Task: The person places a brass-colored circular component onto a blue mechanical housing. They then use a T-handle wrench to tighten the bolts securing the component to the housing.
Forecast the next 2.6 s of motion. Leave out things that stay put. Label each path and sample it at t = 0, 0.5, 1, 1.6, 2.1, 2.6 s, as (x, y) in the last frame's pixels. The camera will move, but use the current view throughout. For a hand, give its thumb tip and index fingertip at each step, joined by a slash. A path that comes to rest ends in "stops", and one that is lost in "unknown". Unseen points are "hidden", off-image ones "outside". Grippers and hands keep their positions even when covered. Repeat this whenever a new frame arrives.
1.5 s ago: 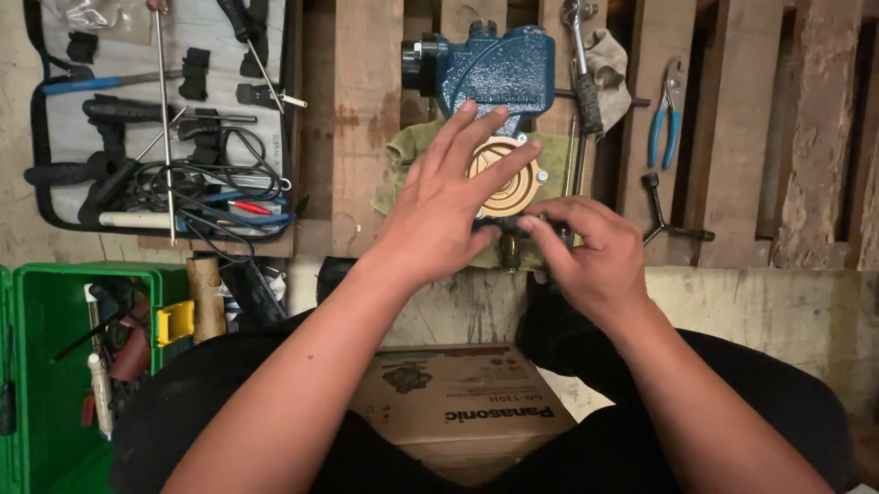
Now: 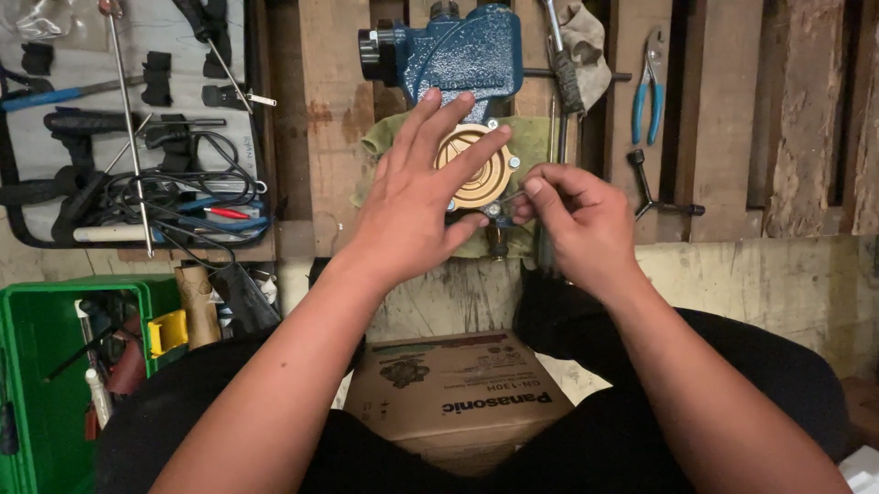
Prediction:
small thin metal tool: (514, 196) (515, 197) (508, 200) (500, 205) (480, 212) (470, 216)
left hand: (479, 223)/(508, 133) (483, 225)/(507, 132) (483, 223)/(509, 133) (479, 221)/(507, 133) (470, 219)/(478, 113) (456, 217)/(480, 119)
right hand: (531, 183)/(523, 186) (532, 181)/(519, 185) (518, 192)/(509, 193) (509, 202)/(506, 193) (495, 218)/(495, 201) (481, 228)/(484, 222)

